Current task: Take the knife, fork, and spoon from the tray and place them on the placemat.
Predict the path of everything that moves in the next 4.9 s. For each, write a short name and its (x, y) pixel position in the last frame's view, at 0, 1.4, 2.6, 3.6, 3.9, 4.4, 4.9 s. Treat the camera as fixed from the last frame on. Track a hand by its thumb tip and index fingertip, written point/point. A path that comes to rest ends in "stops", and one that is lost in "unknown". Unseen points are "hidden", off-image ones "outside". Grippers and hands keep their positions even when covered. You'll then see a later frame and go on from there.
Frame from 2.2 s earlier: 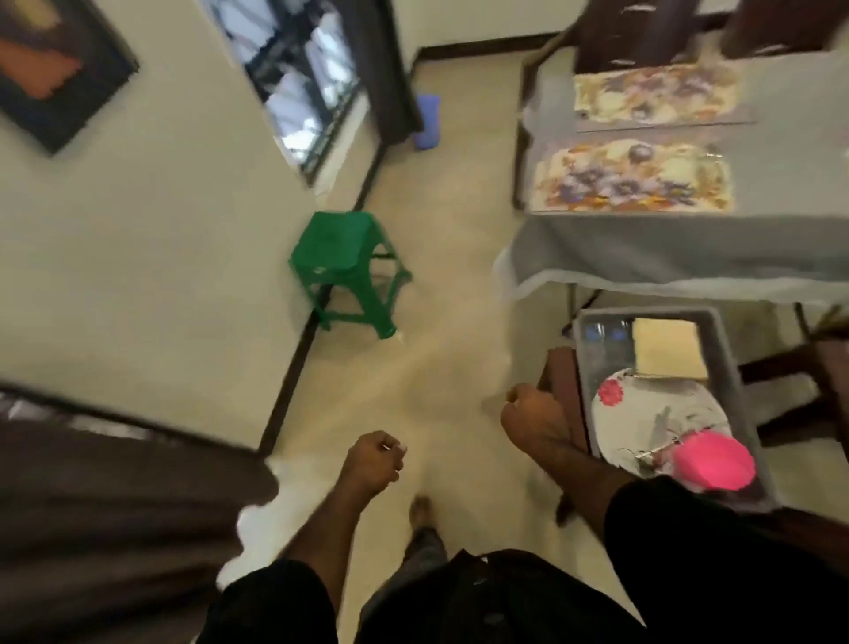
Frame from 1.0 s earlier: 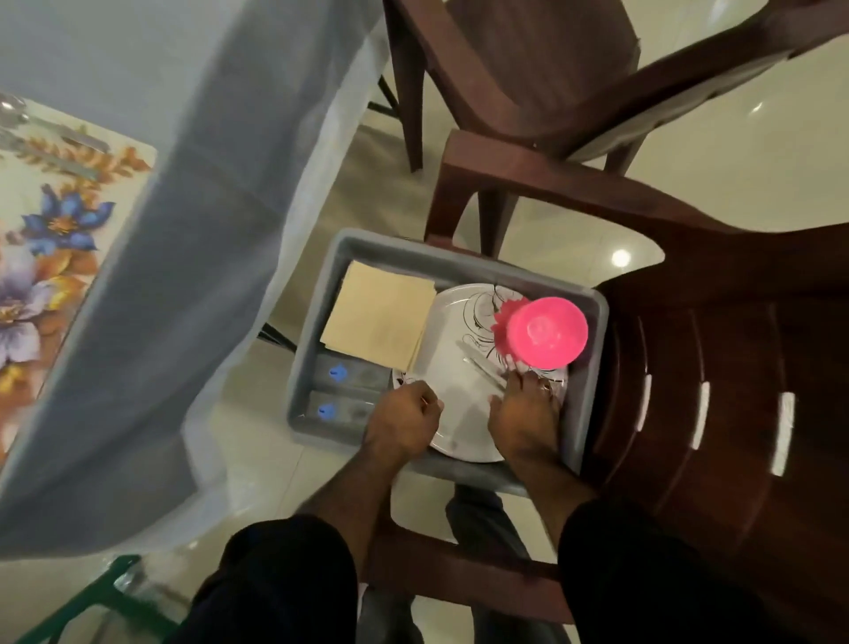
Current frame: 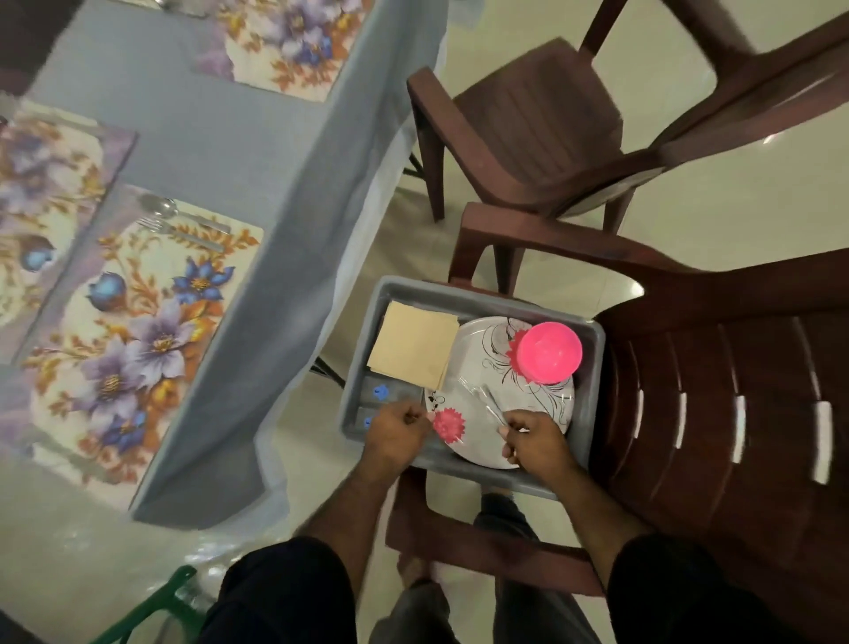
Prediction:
steel table knife: (494, 408) outside outside outside outside outside outside
steel fork: (486, 404) outside outside outside outside outside outside
left hand: (429, 419)/(428, 427) outside outside outside outside outside outside
right hand: (507, 433)/(496, 432) outside outside outside outside outside outside

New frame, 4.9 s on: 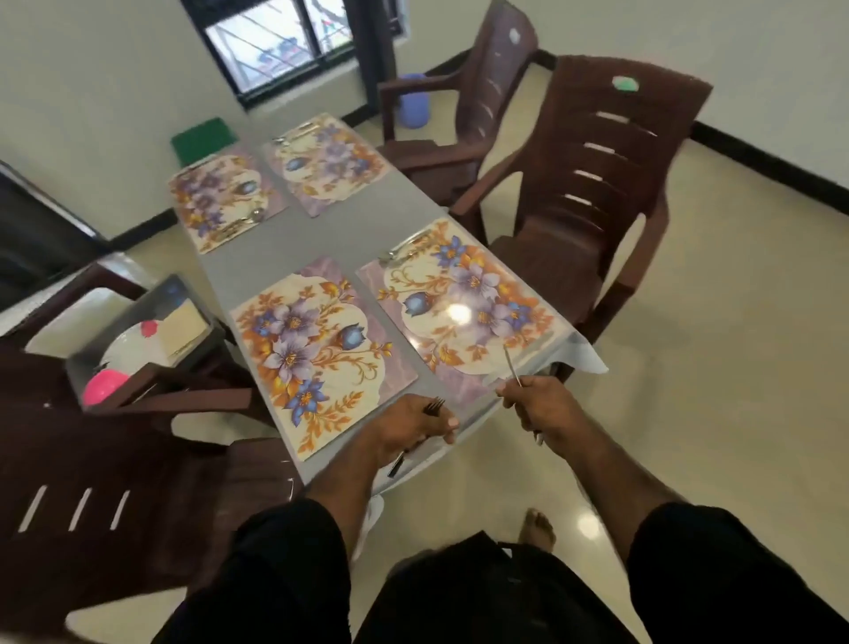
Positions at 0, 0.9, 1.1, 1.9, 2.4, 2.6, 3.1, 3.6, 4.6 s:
steel table knife: (367, 471) (327, 350) (315, 334) (284, 289) (279, 287) stops
steel fork: (415, 438) (295, 443) (263, 413) (245, 308) (238, 310) (237, 308) (249, 325) (301, 346) (312, 422)
steel spoon: (520, 389) (362, 357) (330, 334) (322, 270) (321, 266) (317, 266) (316, 269) (334, 313) (360, 405)
left hand: (457, 419)/(451, 435) (314, 397)/(320, 405) (276, 375)/(280, 377) (253, 306)/(253, 314) (249, 302)/(246, 316) (248, 300)/(246, 314) (230, 307)/(240, 301) (302, 349)/(305, 345) (331, 418)/(326, 420)
right hand: (499, 387)/(506, 407) (324, 334)/(324, 341) (306, 341)/(324, 354) (310, 273)/(312, 272) (300, 266)/(314, 265) (299, 263)/(315, 265) (296, 270)/(308, 278) (314, 325)/(315, 325) (385, 381)/(380, 379)

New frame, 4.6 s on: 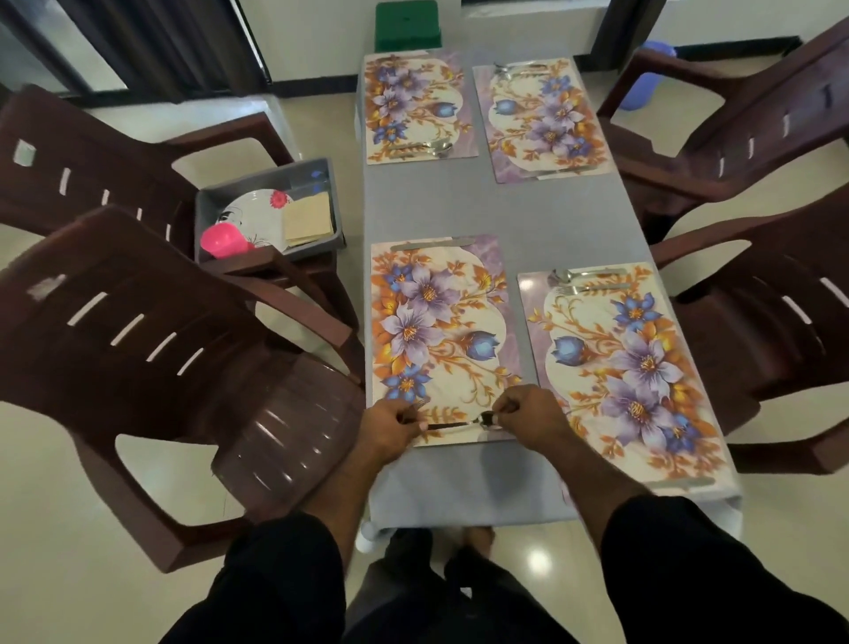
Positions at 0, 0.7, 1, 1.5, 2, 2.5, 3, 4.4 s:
steel fork: (405, 418) (392, 413) (437, 412) (454, 398) (453, 409) (453, 409) (446, 414) (446, 414)
left hand: (425, 427)/(420, 426) (405, 423)/(397, 414) (437, 420)/(439, 412) (430, 405)/(432, 404) (430, 412)/(421, 412) (436, 428)/(423, 402) (424, 407)/(414, 402) (180, 590)/(165, 594)
right hand: (499, 424)/(495, 419) (509, 415)/(513, 420) (480, 394)/(481, 389) (490, 395)/(489, 395) (491, 403)/(495, 403) (487, 428)/(494, 397) (484, 395)/(499, 392) (244, 544)/(261, 539)

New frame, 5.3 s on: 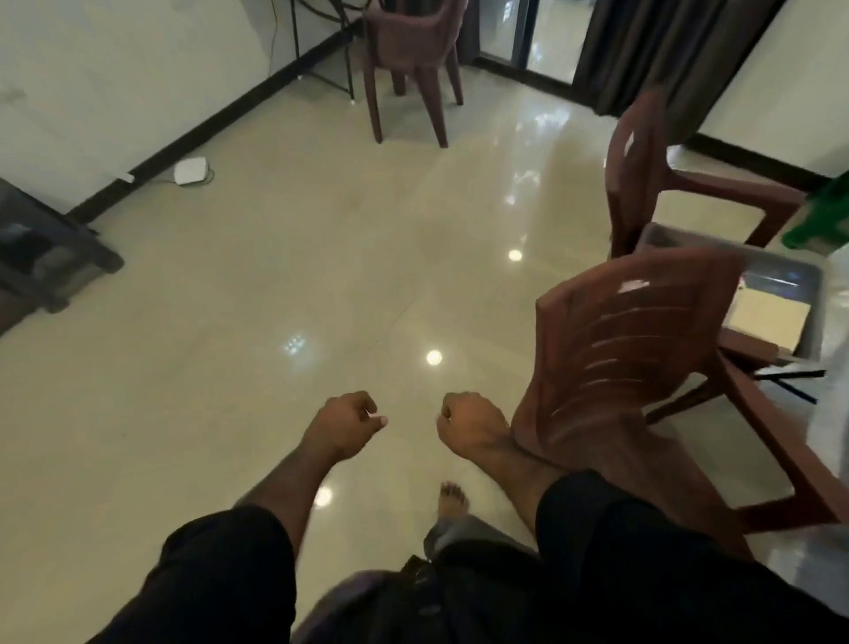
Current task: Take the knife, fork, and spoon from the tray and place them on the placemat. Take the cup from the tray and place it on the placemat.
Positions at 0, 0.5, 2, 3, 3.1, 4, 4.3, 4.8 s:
stack of yellow napkins: (767, 319) (767, 319) (767, 319) (767, 319) (767, 319) (742, 324) (687, 293) (678, 282)
left hand: (385, 418)/(373, 416) (387, 235)/(379, 236) (702, 49)/(738, 39) (848, 150)/outside (845, 168)/outside (793, 292)/(795, 315) (765, 275)/(760, 294) (774, 281)/(773, 296)
right hand: (443, 418)/(449, 420) (452, 227)/(459, 234) (700, 73)/(738, 84) (784, 158)/(774, 180) (780, 177)/(766, 198) (746, 307)/(736, 309) (694, 275)/(686, 279) (703, 258)/(681, 264)

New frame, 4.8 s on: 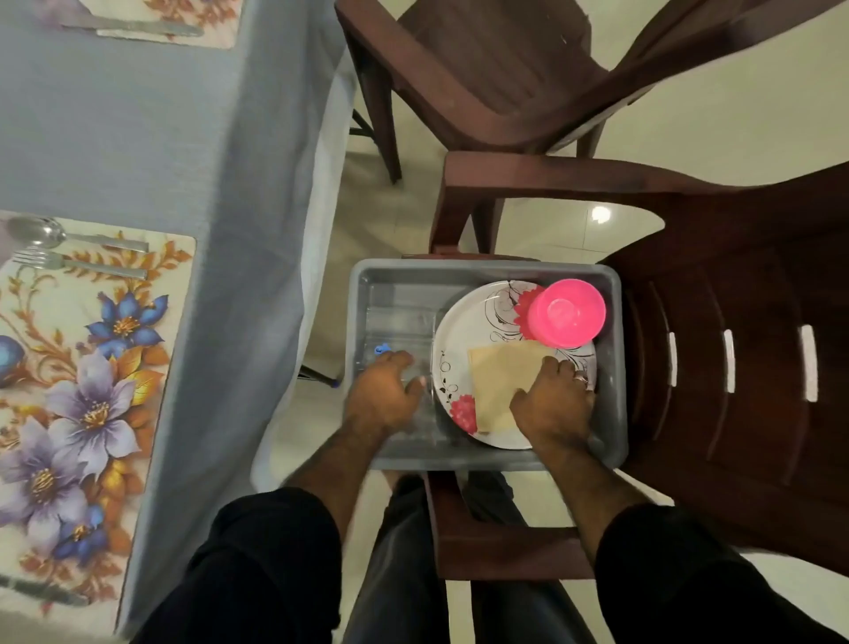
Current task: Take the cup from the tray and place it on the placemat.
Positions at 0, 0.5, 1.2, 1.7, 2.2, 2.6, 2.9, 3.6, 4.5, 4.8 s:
clear glass with blue sticker: (402, 313) (402, 313) (407, 302) (467, 322) (478, 327) (459, 324) (311, 410) outside outside outside
clear glass with blue sticker: (402, 348) (402, 348) (402, 348) (402, 352) (402, 357) (365, 356) (253, 464) outside outside outside
left hand: (420, 378)/(411, 362) (347, 347)/(345, 346) (360, 346)/(350, 334) (400, 372)/(403, 333) (402, 374)/(400, 334) (362, 404)/(322, 359) (209, 534)/(174, 467) outside outside outside
right hand: (520, 401)/(546, 378) (396, 341)/(399, 301) (402, 322)/(413, 296) (466, 320)/(471, 331) (493, 316)/(483, 333) (451, 355)/(450, 328) (301, 467)/(298, 416) outside outside outside

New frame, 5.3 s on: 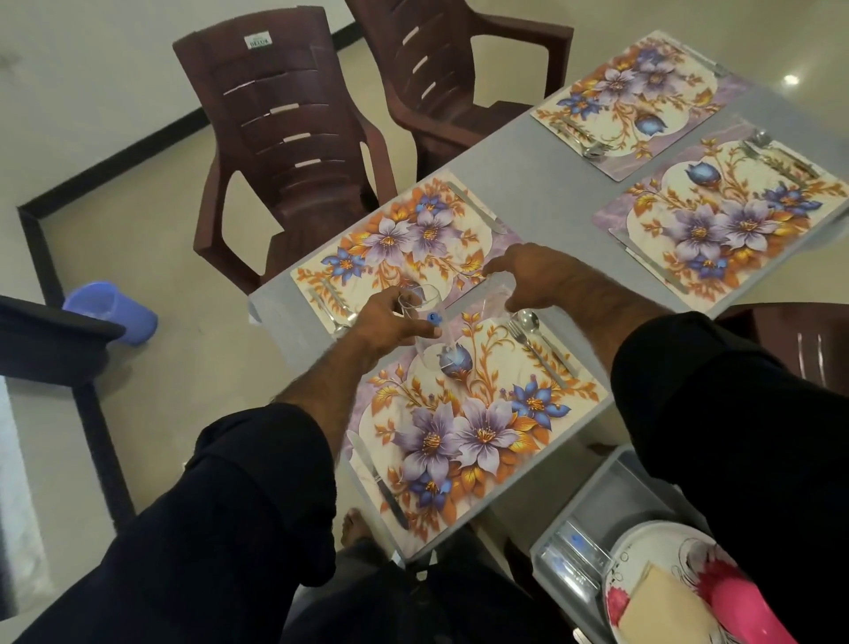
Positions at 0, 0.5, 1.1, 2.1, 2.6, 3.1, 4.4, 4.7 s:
clear glass with blue sticker: (422, 313) (421, 319) (341, 340) (155, 297) (298, 233) (330, 325) (316, 313) hidden
left hand: (438, 334)/(419, 307) (438, 339)/(420, 312) (345, 322)/(344, 317) (137, 263)/(171, 303) (275, 213)/(272, 224) (338, 272)/(351, 258) (363, 265)/(383, 250) (385, 360)/(417, 346)
right hand: (503, 310)/(486, 268) (507, 314)/(490, 272) (425, 313)/(415, 284) (178, 312)/(179, 272) (304, 256)/(327, 220) (326, 345)/(359, 323) (332, 363)/(392, 317) (363, 469)/(435, 455)

